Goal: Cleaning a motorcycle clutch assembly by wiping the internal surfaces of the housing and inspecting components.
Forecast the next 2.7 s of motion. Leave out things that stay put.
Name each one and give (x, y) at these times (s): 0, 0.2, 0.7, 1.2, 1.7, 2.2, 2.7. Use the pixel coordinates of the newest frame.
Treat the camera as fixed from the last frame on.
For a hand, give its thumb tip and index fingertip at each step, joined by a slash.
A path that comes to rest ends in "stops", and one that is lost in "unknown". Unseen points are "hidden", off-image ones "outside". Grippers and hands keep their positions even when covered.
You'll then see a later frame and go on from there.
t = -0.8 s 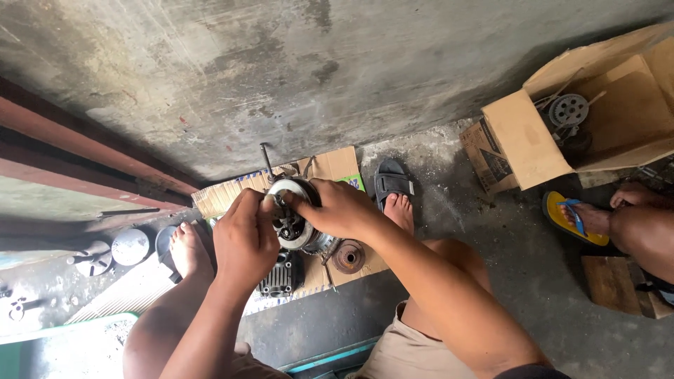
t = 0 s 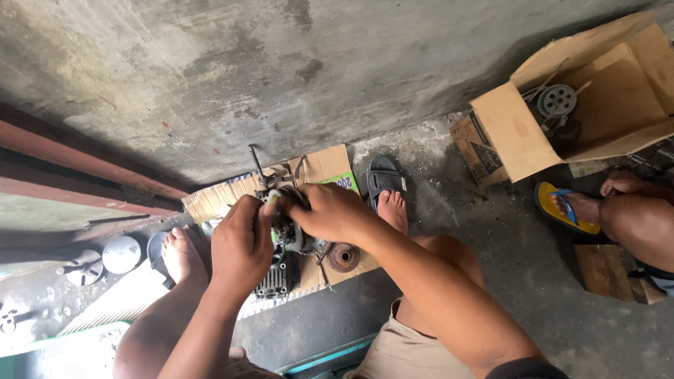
round metal clutch assembly: (292, 219) (293, 221) (286, 227) (287, 221) (287, 213) (284, 204) (296, 221)
small dirty rag: (272, 199) (283, 191) (289, 210) (293, 195) (300, 188) (255, 184) (280, 203)
left hand: (264, 205)/(265, 224) (276, 200)/(266, 214) (300, 213)/(280, 211) (276, 220)/(266, 178) (302, 213)/(292, 186) (262, 191)/(270, 194) (280, 203)/(293, 197)
right hand: (276, 200)/(296, 205) (290, 193)/(299, 181) (287, 230)/(294, 224) (286, 200)/(302, 216) (289, 181)/(275, 174) (298, 197)/(284, 169) (304, 204)/(275, 167)

